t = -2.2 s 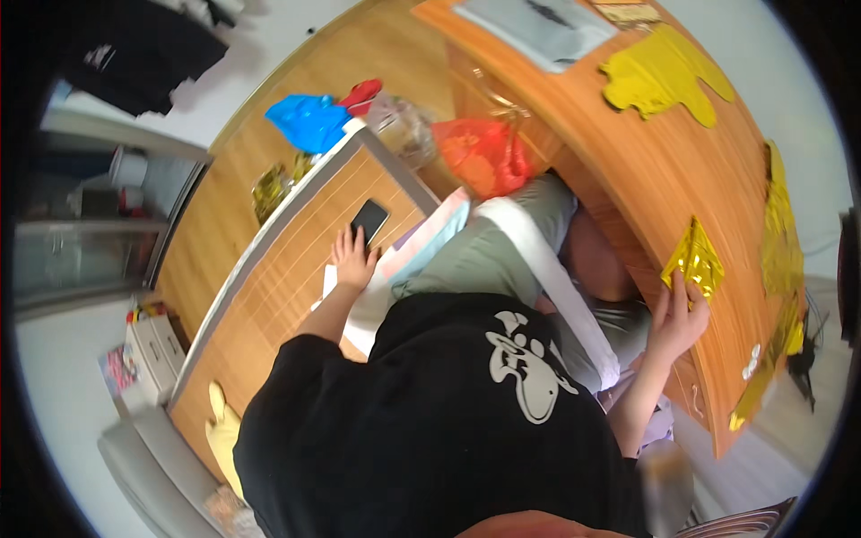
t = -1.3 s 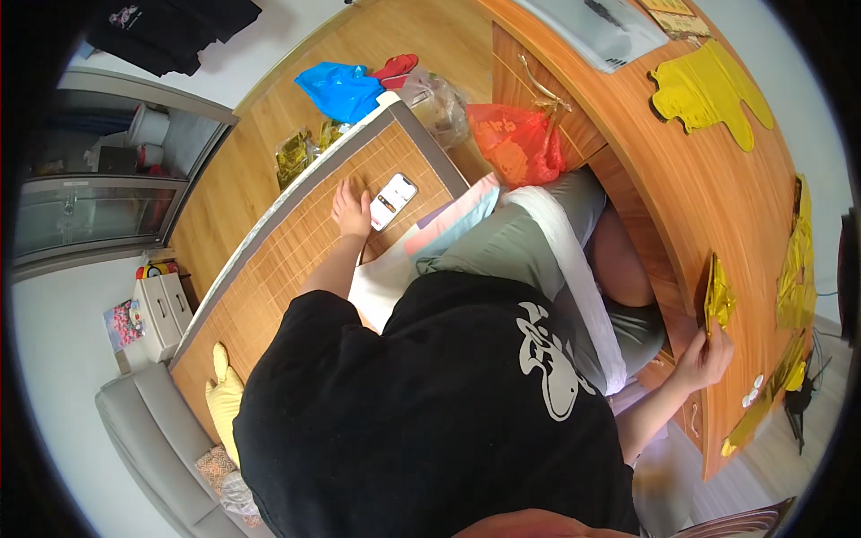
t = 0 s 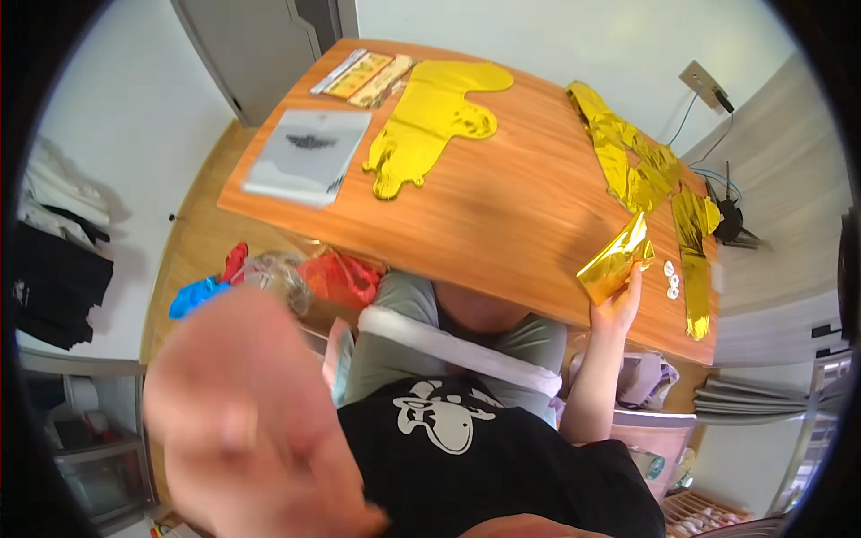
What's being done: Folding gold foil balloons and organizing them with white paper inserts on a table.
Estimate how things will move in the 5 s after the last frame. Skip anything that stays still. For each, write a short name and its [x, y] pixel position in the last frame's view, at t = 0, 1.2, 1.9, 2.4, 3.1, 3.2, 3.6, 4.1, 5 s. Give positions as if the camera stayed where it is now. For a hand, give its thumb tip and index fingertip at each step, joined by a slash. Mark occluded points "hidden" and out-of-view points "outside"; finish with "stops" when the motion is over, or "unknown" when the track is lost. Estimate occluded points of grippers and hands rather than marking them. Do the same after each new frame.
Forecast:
folded gold foil balloon: [616, 260] [608, 261] [603, 260] [639, 326] [645, 376] [644, 380] [625, 345] [548, 267] [540, 255]
gray-backed paper insert card: [366, 77] [372, 76] [423, 30] [540, 245] [547, 264] [547, 264] [547, 264] [541, 264] [544, 257]
small white ribbon coil: [669, 268] [669, 268] [669, 268] [669, 268] [668, 267] [661, 266] [563, 252] hidden hidden
left hand: [376, 401]/[401, 408] [395, 91]/[391, 86] [393, 35]/[386, 34] [506, 193]/[490, 198] [663, 272]/[671, 257] [658, 267]/[660, 258] [551, 262]/[568, 244] [498, 308]/[510, 222] [530, 276]/[553, 233]
right hand: [642, 270]/[635, 255] [633, 267]/[627, 252] [628, 270]/[624, 257] [657, 336]/[654, 322] [664, 388]/[666, 378] [662, 392]/[665, 381] [648, 351]/[648, 342] [574, 256]/[577, 251] [564, 249]/[580, 229]

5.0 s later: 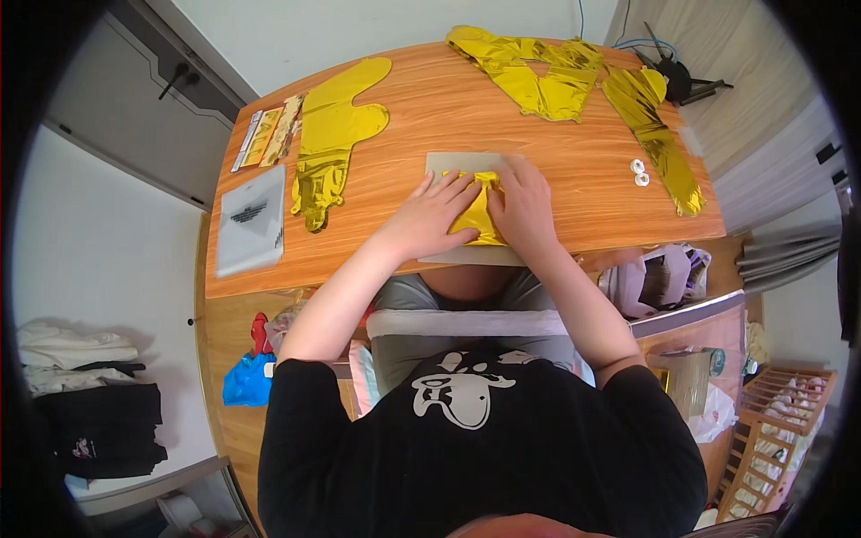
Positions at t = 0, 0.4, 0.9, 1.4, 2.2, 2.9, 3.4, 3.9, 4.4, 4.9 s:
left hand: [474, 233]/[477, 182] [470, 240]/[482, 189] [459, 247]/[484, 205] [457, 248]/[484, 205] [491, 226]/[506, 180] [489, 225]/[508, 186] [492, 237]/[509, 187] [487, 243]/[510, 189] unknown
right hand: [495, 190]/[499, 164] [494, 221]/[495, 182] [515, 244]/[499, 182] [491, 237]/[493, 178] [497, 241]/[504, 185] [488, 290]/[489, 256] [477, 288]/[486, 253] [495, 289]/[495, 264] [508, 284]/[507, 251] [505, 274]/[505, 248]

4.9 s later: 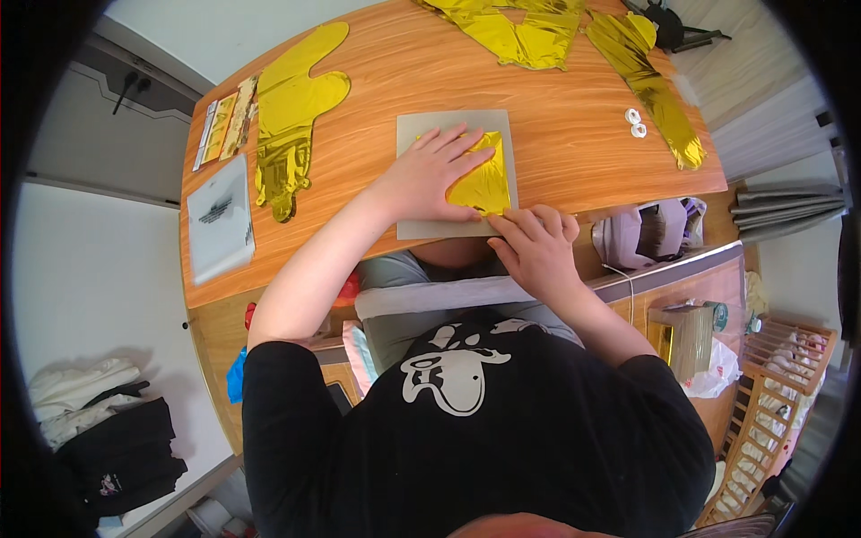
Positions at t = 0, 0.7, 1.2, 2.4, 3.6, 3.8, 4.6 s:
left hand: [474, 215]/[492, 150] [472, 202]/[485, 151] [443, 214]/[456, 157] [422, 138]/[431, 121] [427, 131]/[419, 136] [428, 134]/[415, 135] [427, 164]/[429, 134]
right hand: [496, 241]/[495, 213] [494, 213]/[496, 140] [501, 221]/[500, 135] [422, 213]/[443, 134] stops

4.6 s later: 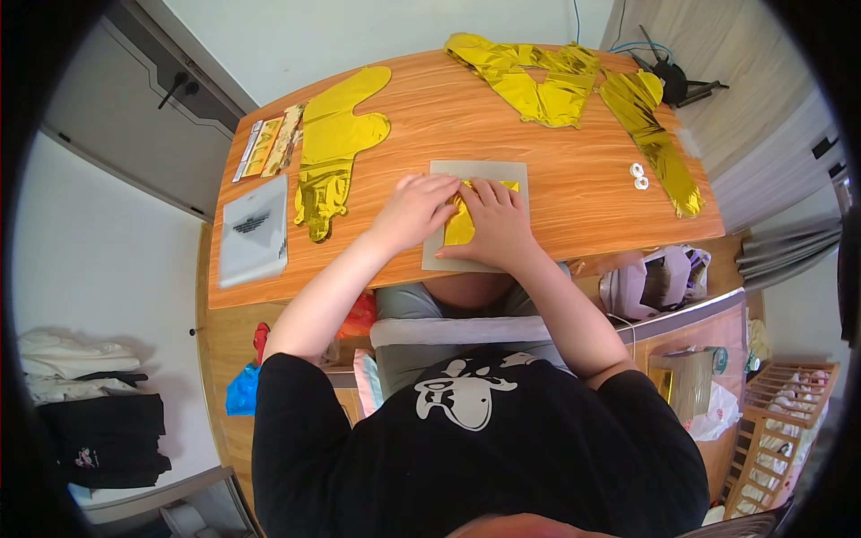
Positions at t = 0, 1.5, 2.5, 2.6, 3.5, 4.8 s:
clear plastic packaging bag: [254, 230] [258, 233] [311, 223] [332, 219] [349, 203] [349, 203]
clear plastic packaging bag: hidden hidden [249, 267] [260, 262] [255, 243] [252, 235]
left hand: [452, 208]/[456, 181] [261, 255]/[253, 251] [320, 209]/[315, 200] [344, 204]/[338, 196] [244, 257]/[226, 245] [268, 230]/[258, 209]

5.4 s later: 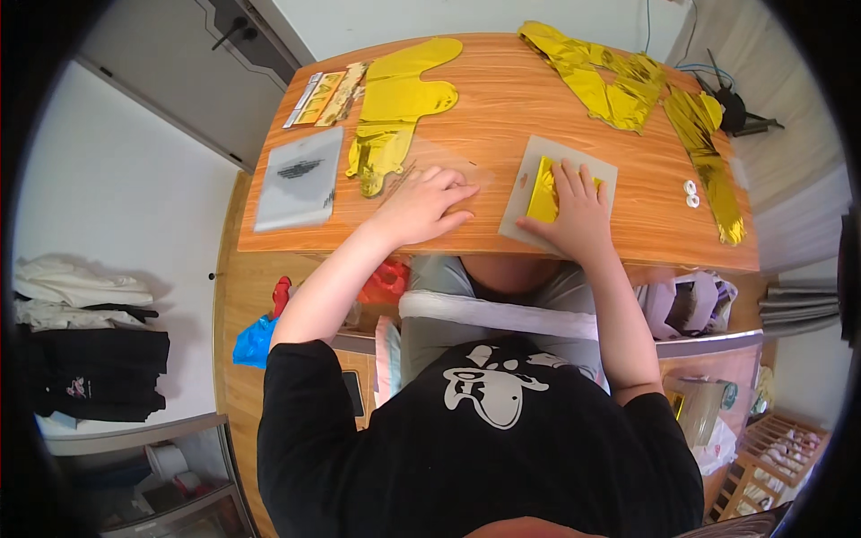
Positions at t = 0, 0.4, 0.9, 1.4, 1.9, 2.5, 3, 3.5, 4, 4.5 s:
folded gold foil balloon: [562, 194] [571, 179] [569, 185] [558, 201] [543, 204] [524, 201] [500, 200] [484, 197] [476, 198] [481, 207]
gray-backed paper insert card: [558, 196] [565, 186] [565, 188] [557, 201] [542, 204] [520, 200] [495, 200] [478, 197] [469, 199] [473, 206]
clear plastic packaging bag: [430, 204] [460, 196] [466, 192] [465, 190] [477, 190] [477, 194] [483, 199] [479, 197] [472, 200] [476, 207]
left hand: [464, 217]/[476, 188] [518, 213]/[506, 167] [494, 206]/[487, 168] [510, 185]/[490, 154] [514, 185]/[498, 152] [507, 202]/[500, 163] [510, 208]/[506, 169] [507, 208]/[505, 168] [502, 209]/[498, 167] [506, 222]/[501, 177]
right hand: [522, 222]/[559, 163] [526, 197]/[574, 151] [541, 180]/[573, 152] [529, 203]/[555, 166] [527, 201]/[534, 171] [515, 191]/[533, 146] [535, 215]/[535, 189] [524, 216]/[520, 186] [520, 228]/[522, 198] [525, 245]/[521, 219]

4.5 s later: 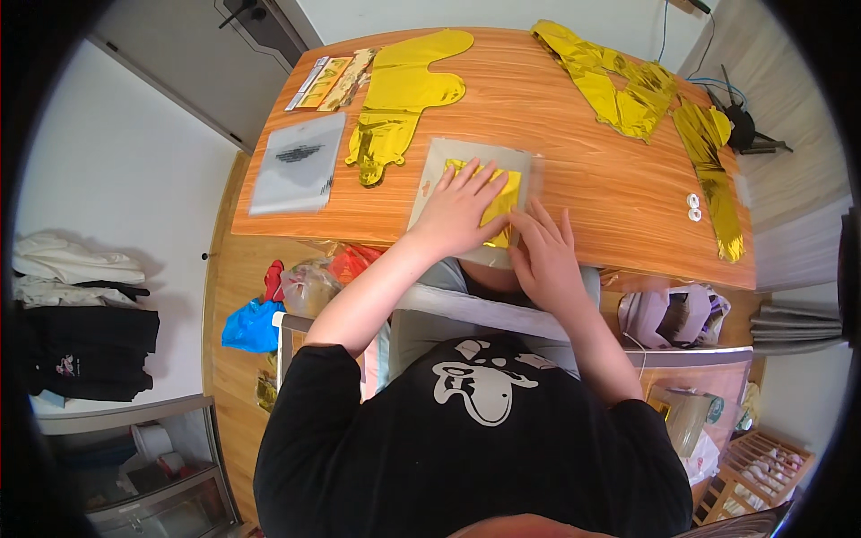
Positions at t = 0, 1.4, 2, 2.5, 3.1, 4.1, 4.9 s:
folded gold foil balloon: [480, 203] [498, 250] [512, 223] [515, 223] [516, 214] [517, 205] [520, 203]
gray-backed paper insert card: [472, 202] [487, 246] [510, 214] [513, 214] [512, 208] stops
clear plastic packaging bag: [475, 203] [491, 250] [512, 222] [515, 221] stops
left hand: [505, 221]/[502, 174] [502, 269]/[528, 239] [519, 231]/[527, 195] [520, 232]/[531, 196] [521, 233]/[531, 194] [537, 213]/[547, 179] [544, 234]/[544, 174]
right hand: [522, 245]/[521, 219] [525, 283]/[518, 289] [525, 296]/[534, 283] [520, 290]/[534, 258] [503, 288]/[515, 251] [506, 284]/[516, 245] [736, 193]/[738, 194]

